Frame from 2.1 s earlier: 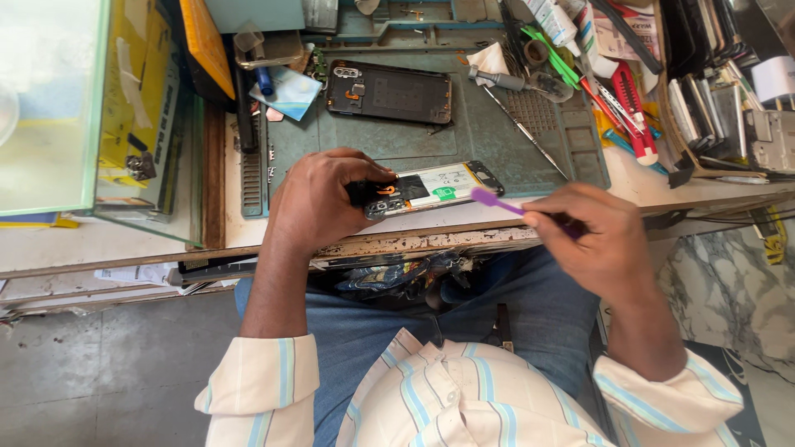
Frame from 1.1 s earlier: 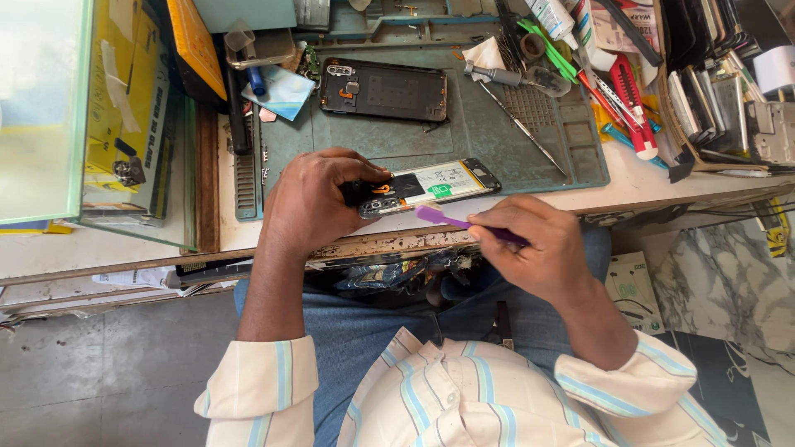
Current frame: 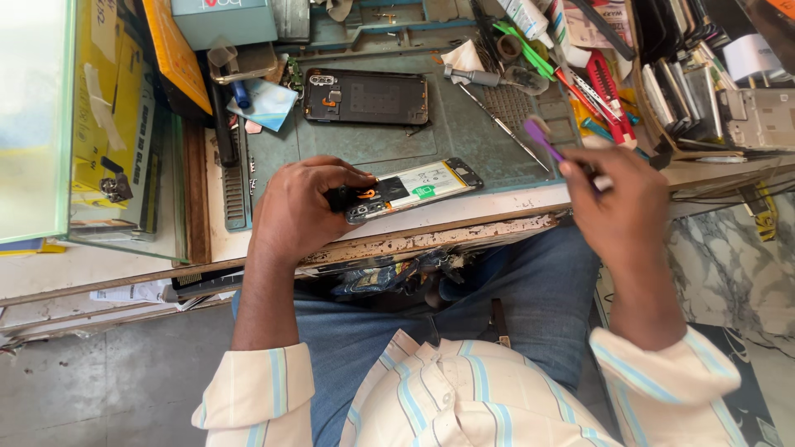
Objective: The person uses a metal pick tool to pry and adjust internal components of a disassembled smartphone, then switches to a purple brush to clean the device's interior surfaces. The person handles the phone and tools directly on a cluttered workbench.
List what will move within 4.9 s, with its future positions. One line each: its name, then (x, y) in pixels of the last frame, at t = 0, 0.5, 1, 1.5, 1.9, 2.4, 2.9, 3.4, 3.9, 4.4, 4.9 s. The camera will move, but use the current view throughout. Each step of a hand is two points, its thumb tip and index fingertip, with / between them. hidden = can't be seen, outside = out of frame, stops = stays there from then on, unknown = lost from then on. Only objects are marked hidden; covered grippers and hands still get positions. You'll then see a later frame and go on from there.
purple toothbrush: (566, 158) (568, 141) stops
long metal pick tool: (503, 127) (504, 126) (557, 154) (585, 152) (576, 161) (584, 157) (578, 178) (521, 197) (483, 223) (451, 213) (462, 229)
right hand: (565, 166)/(571, 153) (527, 153)/(537, 149) (549, 169)/(552, 158) (521, 178)/(536, 164) (514, 184)/(526, 169) (520, 180)/(533, 167) (506, 195)/(517, 183) (471, 206)/(478, 199) (414, 228)/(416, 221) (400, 225)/(399, 216) (393, 231)/(393, 223)

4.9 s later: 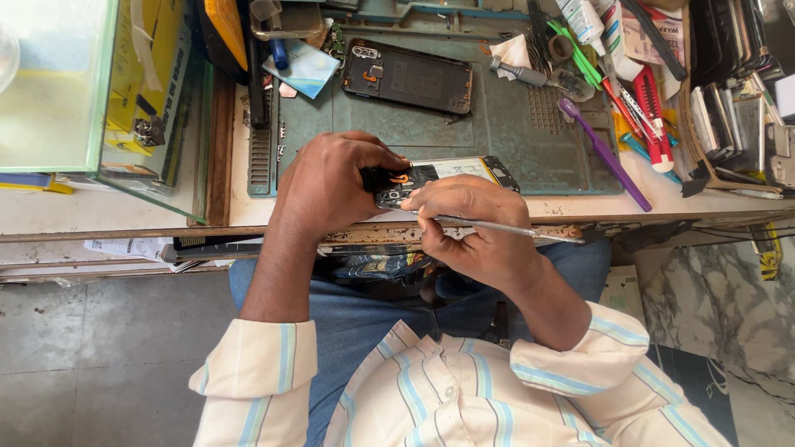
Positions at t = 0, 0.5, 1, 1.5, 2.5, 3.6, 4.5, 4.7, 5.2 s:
purple toothbrush: (605, 154) (605, 154) (605, 154) (605, 154) (605, 154) (601, 138) (446, 219) (421, 218) (569, 203)
long metal pick tool: (494, 227) (508, 217) (508, 213) (499, 207) (573, 189) (556, 140) stops
right hand: (420, 220)/(423, 212) (432, 216)/(436, 207) (434, 214)/(437, 206) (442, 212)/(450, 202) (491, 204)/(495, 195) (590, 152)/(602, 127) (433, 231)/(433, 216) (416, 236)/(412, 217) (544, 208)/(553, 196)

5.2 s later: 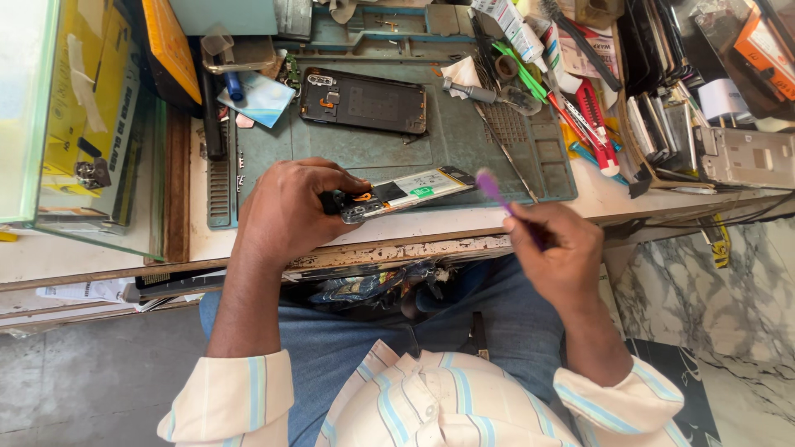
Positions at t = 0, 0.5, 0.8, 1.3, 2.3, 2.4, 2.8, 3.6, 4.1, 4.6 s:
opened smartphone with exposed battery: (406, 192) (398, 193) (386, 183) (416, 209) (423, 244) (422, 244) (422, 245) (426, 249) stops
purple toothbrush: (517, 216) (554, 153) (560, 165) stops
long metal pick tool: (507, 154) (507, 154) (507, 154) (563, 192) (601, 211) (597, 222) (601, 243) (582, 268) (579, 277) (585, 263)
left hand: (354, 221)/(366, 187) (350, 214)/(358, 182) (350, 199)/(345, 178) (407, 230)/(413, 200) (428, 255)/(438, 202) (428, 255)/(438, 203) (430, 255)/(438, 203) (431, 264)/(440, 203) stops
right hand: (504, 219)/(512, 206) (534, 158)/(543, 146) (505, 181)/(518, 173) (555, 166)/(558, 160) (518, 236)/(543, 217) (518, 240)/(545, 223) (514, 251)/(543, 236) (484, 282)/(512, 264) (473, 291)/(505, 277) (487, 281)/(519, 265)

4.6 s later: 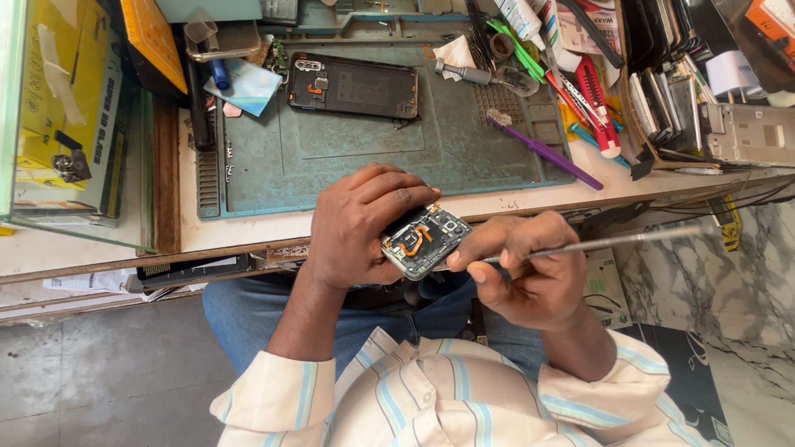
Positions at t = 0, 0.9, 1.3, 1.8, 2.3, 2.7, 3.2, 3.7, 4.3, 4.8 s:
opened smartphone with exposed battery: (421, 237) (412, 238) (412, 234) (398, 185) (399, 193) (394, 189) (397, 188) (399, 189) (403, 194) (396, 195)
purple toothbrush: (545, 150) (545, 150) (545, 150) (563, 125) (558, 129) (498, 195) (473, 216) (497, 202) (432, 246) (448, 239)
long metal pick tool: (574, 248) (593, 203) (526, 130) (511, 138) stops
left hand: (426, 253)/(436, 192) (421, 253)/(427, 195) (420, 247)/(427, 193) (403, 197)/(413, 151) (406, 205)/(413, 159) (405, 198)/(410, 154) (418, 205)/(410, 154) (409, 201)/(414, 154) (420, 218)/(412, 161) (415, 219)/(410, 161)
right hand: (481, 268)/(513, 251) (504, 222)/(535, 205) (513, 172)/(520, 145) (525, 148)/(543, 118) (551, 140)/(550, 130) (470, 203)/(476, 184) (450, 228)/(460, 214) (464, 220)/(480, 211) (435, 251)/(440, 244) (439, 258)/(454, 239)

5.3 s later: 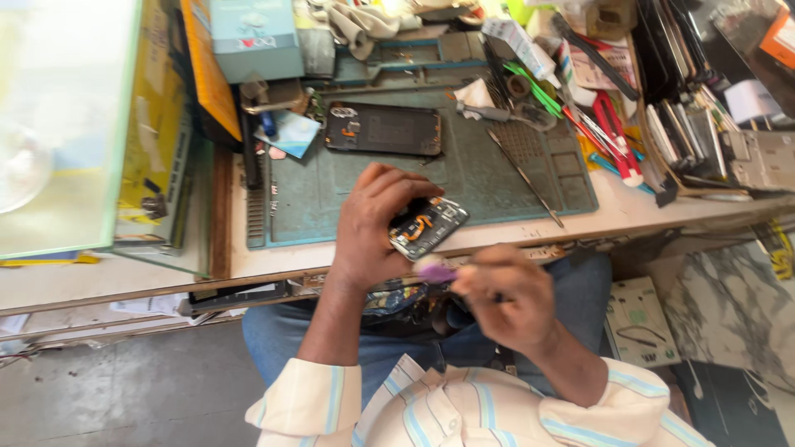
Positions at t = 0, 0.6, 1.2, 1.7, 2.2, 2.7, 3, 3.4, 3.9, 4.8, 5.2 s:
opened smartphone with exposed battery: (425, 223) (441, 208) (434, 208) (439, 217) (449, 214) (449, 212) (448, 212) (447, 214) (449, 205) (446, 193) (450, 191)
purple toothbrush: (462, 277) (512, 244) (533, 198) (524, 219) (483, 239) (466, 244) (450, 255) (525, 174) (552, 161) stops
left hand: (440, 236)/(437, 192) (418, 223)/(435, 169) (399, 227)/(409, 205) (404, 244)/(424, 210) (410, 245)/(427, 210) (411, 243)/(427, 207) (414, 247)/(426, 208) (407, 247)/(427, 208) (412, 235)/(426, 202) (418, 215)/(418, 185) (414, 214)/(416, 187)
right hand: (457, 284)/(467, 270) (483, 223)/(483, 207) (514, 209)/(536, 172) (521, 228)/(531, 217) (478, 248)/(482, 241) (457, 252)/(461, 244) (446, 263)/(451, 254) (533, 191)/(539, 176) (533, 195)/(548, 189) (557, 146)/(531, 153) unknown

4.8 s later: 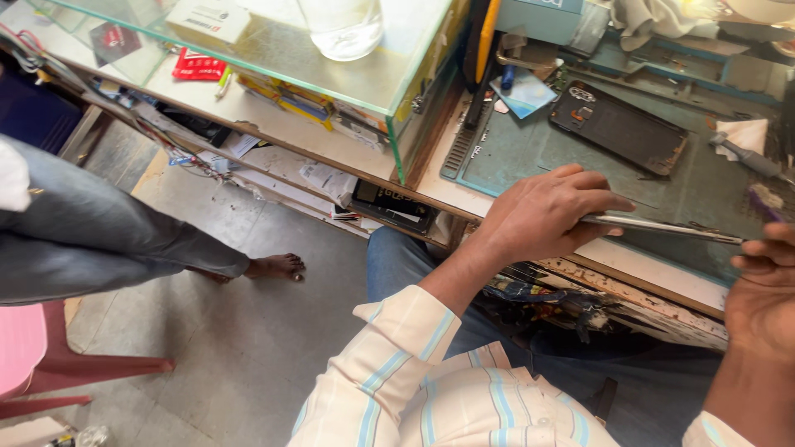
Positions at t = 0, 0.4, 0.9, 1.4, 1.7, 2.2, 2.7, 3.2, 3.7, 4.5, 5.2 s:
opened smartphone with exposed battery: (658, 227) (664, 228) (641, 245) (637, 247) (637, 248) (636, 249) (635, 250) (633, 253) (628, 249) (625, 246) (636, 250)
long metal pick tool: hidden hidden outside outside outside outside outside outside outside (778, 324) outside
left hand: (611, 233)/(628, 206) (605, 230)/(624, 206) (578, 247)/(619, 225) (572, 252)/(613, 229) (570, 252)/(611, 228) (565, 257)/(610, 231) (562, 258)/(608, 231) (559, 261)/(606, 233) (559, 256)/(611, 231) (564, 259)/(613, 232) (569, 259)/(618, 231)

